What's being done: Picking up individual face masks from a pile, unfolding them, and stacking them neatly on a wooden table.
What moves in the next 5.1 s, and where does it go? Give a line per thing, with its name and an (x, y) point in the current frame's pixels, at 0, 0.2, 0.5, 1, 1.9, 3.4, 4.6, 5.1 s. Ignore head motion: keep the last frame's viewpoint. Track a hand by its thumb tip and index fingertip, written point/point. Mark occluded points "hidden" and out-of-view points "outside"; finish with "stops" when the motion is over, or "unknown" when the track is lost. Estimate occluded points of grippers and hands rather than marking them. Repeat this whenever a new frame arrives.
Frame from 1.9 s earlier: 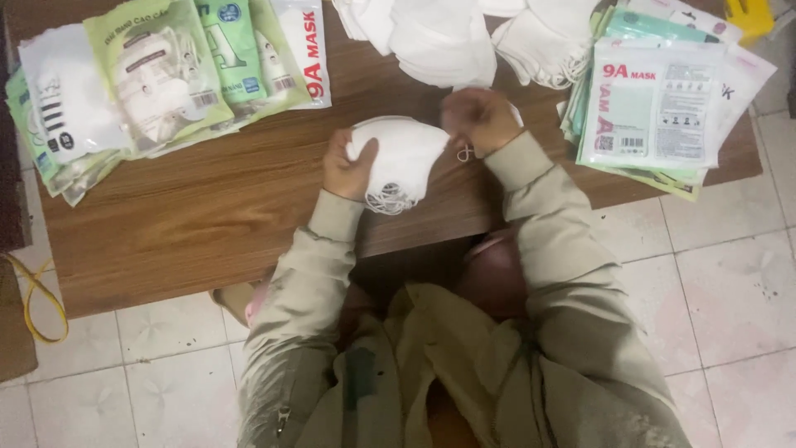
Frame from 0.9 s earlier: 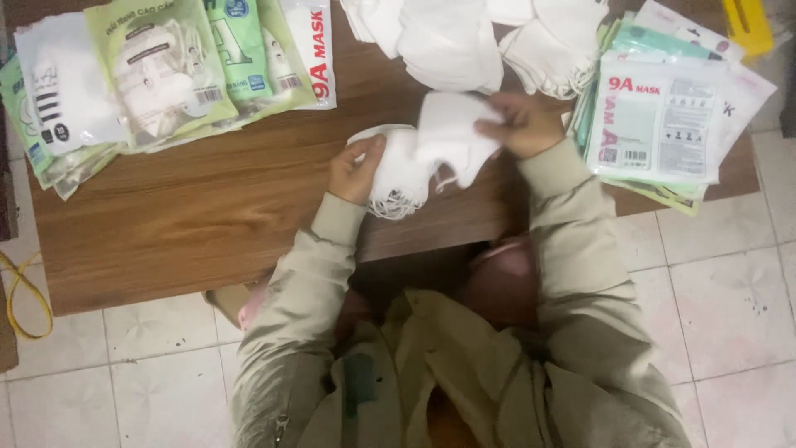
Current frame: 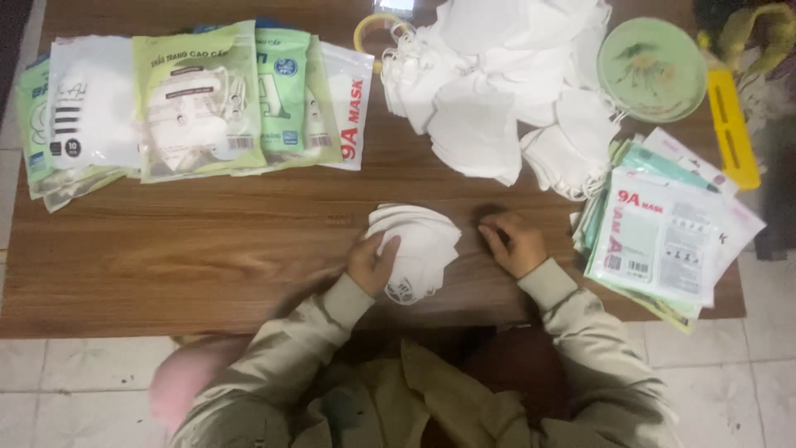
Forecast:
stack of white face masks: (414, 249) (403, 255) (413, 279) (447, 330) (460, 347) stops
stack of white face masks: hidden hidden hidden (415, 235) (428, 251) (438, 258) (427, 267) (446, 270)
white face mask: hidden hidden hidden hidden hidden (514, 223) (456, 266) hidden
left hand: (400, 230)/(404, 225) (402, 232)/(405, 227) (440, 219)/(433, 210) (391, 223)/(392, 211) (410, 233)/(415, 226) (409, 239)/(421, 232) (416, 242)/(426, 237) (424, 249)/(432, 242)
right hand: (481, 227)/(480, 220) (476, 222)/(477, 215) (493, 207)/(495, 203) (471, 245)/(485, 210) (519, 206)/(525, 198) (518, 223)/(524, 197) (458, 248)/(465, 239) (455, 244)/(458, 236)

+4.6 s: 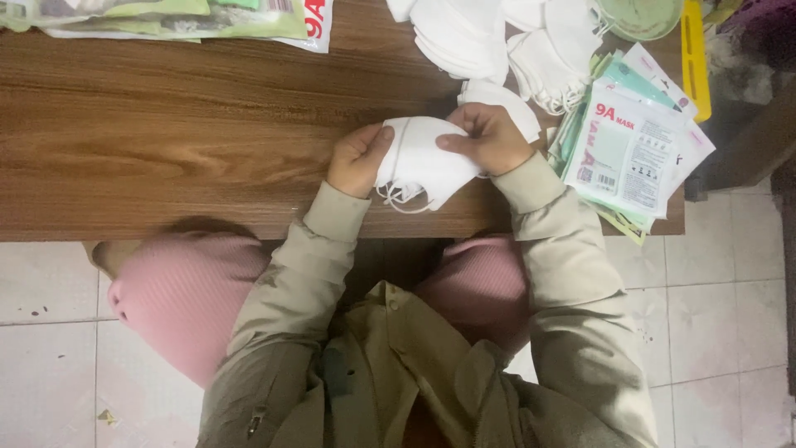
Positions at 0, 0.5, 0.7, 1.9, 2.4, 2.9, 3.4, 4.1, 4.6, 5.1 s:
stack of white face masks: (400, 159) (422, 163) (413, 152) (397, 160) (412, 151) (413, 151) (404, 145) (401, 159) (405, 144) (408, 151)
white face mask: hidden hidden (492, 120) (429, 155) hidden hidden hidden hidden hidden hidden
white face mask: hidden hidden hidden hidden hidden (487, 117) (493, 100) (428, 156) hidden hidden
left hand: (390, 129)/(401, 126) (399, 137)/(408, 131) (382, 127)/(392, 123) (391, 128)/(397, 123) (383, 131)/(388, 122) (384, 130)/(390, 122) (374, 125)/(380, 114) (399, 135)/(398, 128) (373, 126)/(366, 102) (374, 134)/(390, 118)
right hand: (436, 139)/(443, 131) (433, 133)/(437, 124) (502, 108)/(505, 96) (434, 138)/(443, 130) (475, 107)/(474, 98) (489, 122)/(500, 89) (516, 81)/(517, 85) (429, 138)/(433, 132) (490, 107)/(500, 91) (506, 113)/(507, 89)

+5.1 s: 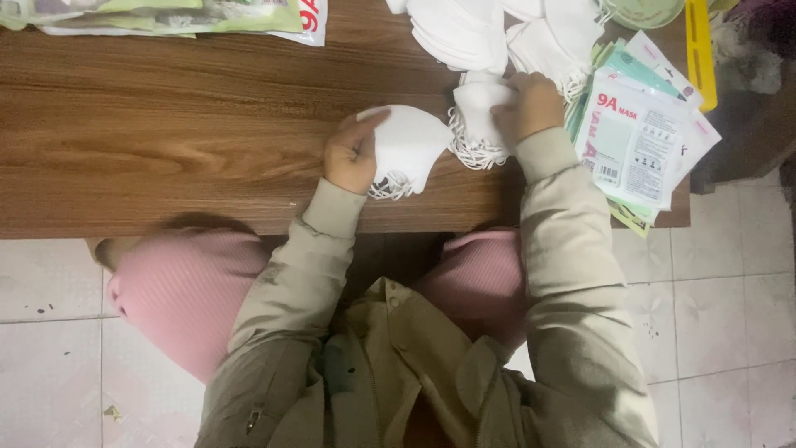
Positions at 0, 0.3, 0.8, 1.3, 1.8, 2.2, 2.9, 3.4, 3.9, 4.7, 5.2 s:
stack of white face masks: (404, 147) (398, 144) (395, 156) (398, 148) (395, 149) (390, 148) (381, 147) (408, 158) (406, 155) (403, 155) (386, 160)
white face mask: (483, 112) (483, 108) (418, 156) hidden hidden hidden hidden hidden hidden hidden hidden
white face mask: hidden hidden hidden (486, 109) (486, 109) (472, 122) (421, 157) hidden hidden hidden hidden
white face mask: hidden hidden hidden hidden hidden hidden hidden (494, 117) (494, 117) (494, 117) (449, 155)
left hand: (369, 130)/(385, 114) (371, 132)/(382, 118) (392, 132)/(393, 131) (373, 123)/(376, 124) (369, 123)/(371, 116) (373, 122)/(378, 114) (395, 130)/(400, 126) (385, 129)/(392, 128) (372, 126)/(383, 121) (371, 126)/(380, 122) (379, 132)/(385, 126)
right hand: (503, 107)/(504, 83) (501, 98)/(508, 93) (424, 141)/(426, 129) (492, 110)/(510, 74) (510, 109)/(512, 87) (488, 96)/(494, 93) (425, 134)/(428, 121) (546, 225)/(541, 219) (514, 92)/(508, 87) (512, 87)/(505, 90) (460, 121)/(463, 117)

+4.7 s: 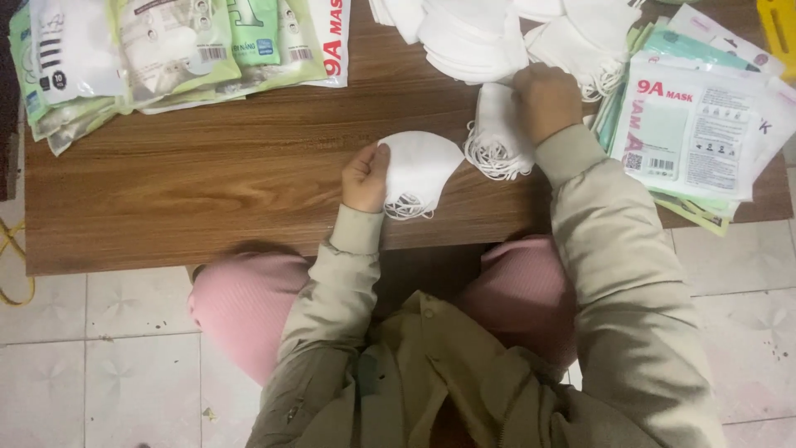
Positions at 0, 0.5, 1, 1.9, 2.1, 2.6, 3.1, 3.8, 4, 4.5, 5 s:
stack of white face masks: (418, 169) (402, 176) (414, 170) (426, 175) (423, 174) (406, 177) (411, 174) (420, 173) stops
white face mask: (501, 119) (459, 165) (442, 175) hidden hidden hidden hidden hidden hidden hidden hidden
white face mask: hidden hidden (525, 118) (525, 118) (514, 123) (466, 169) (445, 184) hidden hidden hidden hidden
left hand: (384, 148)/(394, 142) (391, 151)/(399, 145) (407, 153)/(414, 145) (391, 153)/(398, 148) (388, 152)/(395, 147) (388, 153)/(393, 145) (405, 155)/(407, 147) (386, 153)/(389, 143) stops
right hand: (523, 89)/(518, 93) (460, 131)/(464, 126) (439, 148)/(444, 140) (525, 109)/(532, 92) (523, 97)/(522, 101) (461, 129)/(460, 127) (439, 142)/(438, 142) (526, 114)/(530, 108) (523, 111)/(533, 100) (521, 115)/(529, 101) (506, 102)/(519, 88)

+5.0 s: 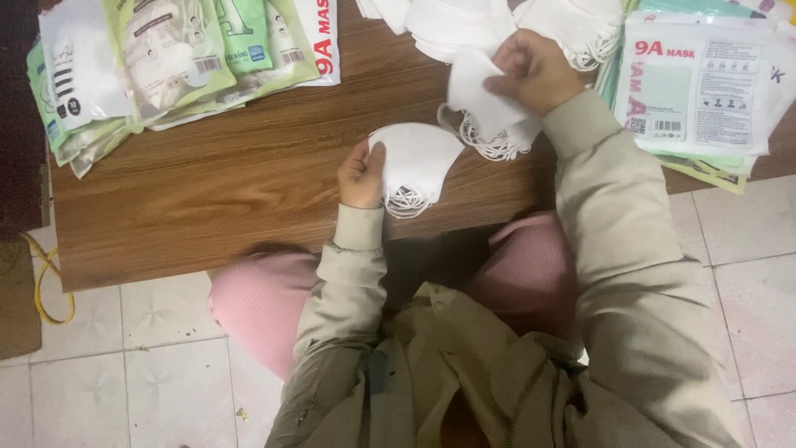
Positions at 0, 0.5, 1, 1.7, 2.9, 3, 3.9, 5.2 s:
white face mask: (485, 93) (431, 160) (426, 166) hidden hidden hidden hidden hidden
white face mask: hidden (506, 98) (506, 98) (506, 98) (491, 109) (486, 101) (421, 166) hidden
left hand: (380, 147)/(383, 137) (382, 143)/(387, 137) (399, 149)/(394, 136) (390, 152)/(390, 135) (395, 157)/(402, 147) (395, 156)/(401, 146) (393, 148)/(395, 147) (381, 143)/(381, 138)
right hand: (490, 81)/(501, 66) (425, 154)/(427, 131) (418, 154)/(422, 135) (497, 94)/(511, 84) (507, 78)/(500, 74) (501, 64)/(500, 59) (466, 89)/(467, 90) (497, 67)/(502, 65)

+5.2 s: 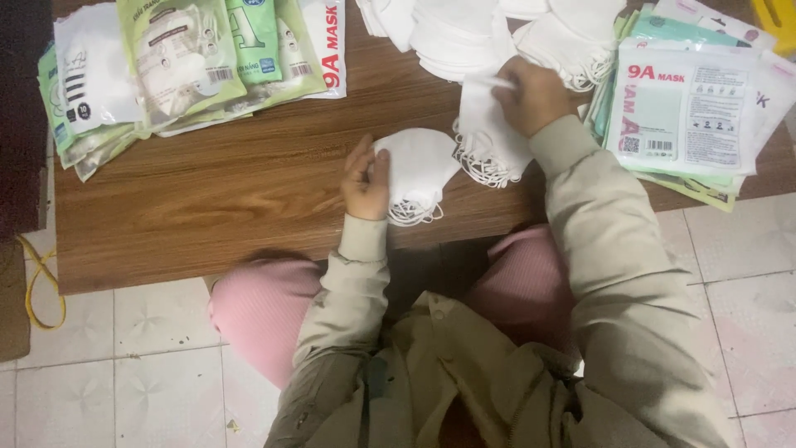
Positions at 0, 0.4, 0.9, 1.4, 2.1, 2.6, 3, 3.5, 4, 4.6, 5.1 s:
white face mask: (493, 122) (457, 153) (437, 175) hidden hidden hidden hidden hidden hidden hidden hidden
white face mask: hidden hidden (493, 133) (493, 133) (493, 133) (493, 133) (493, 133) (488, 143) (448, 198) (432, 197) (425, 187)
left hand: (385, 156)/(385, 151) (382, 156)/(391, 155) (405, 157)/(410, 153) (366, 153)/(372, 145) (366, 152)/(372, 146) (365, 152)/(372, 145) (369, 152)/(375, 148) (372, 151)/(379, 147) (378, 155)/(384, 151) (408, 161)/(413, 154) (403, 162)/(405, 152)
right hand: (497, 87)/(503, 85) (457, 125)/(458, 120) (432, 151)/(433, 141) (480, 118)/(478, 95) (479, 145)/(485, 108) (479, 146)/(485, 105) (482, 139)/(499, 128) (494, 110)/(492, 97) (465, 118)/(464, 111) (427, 156)/(428, 141) (435, 129)/(437, 125)

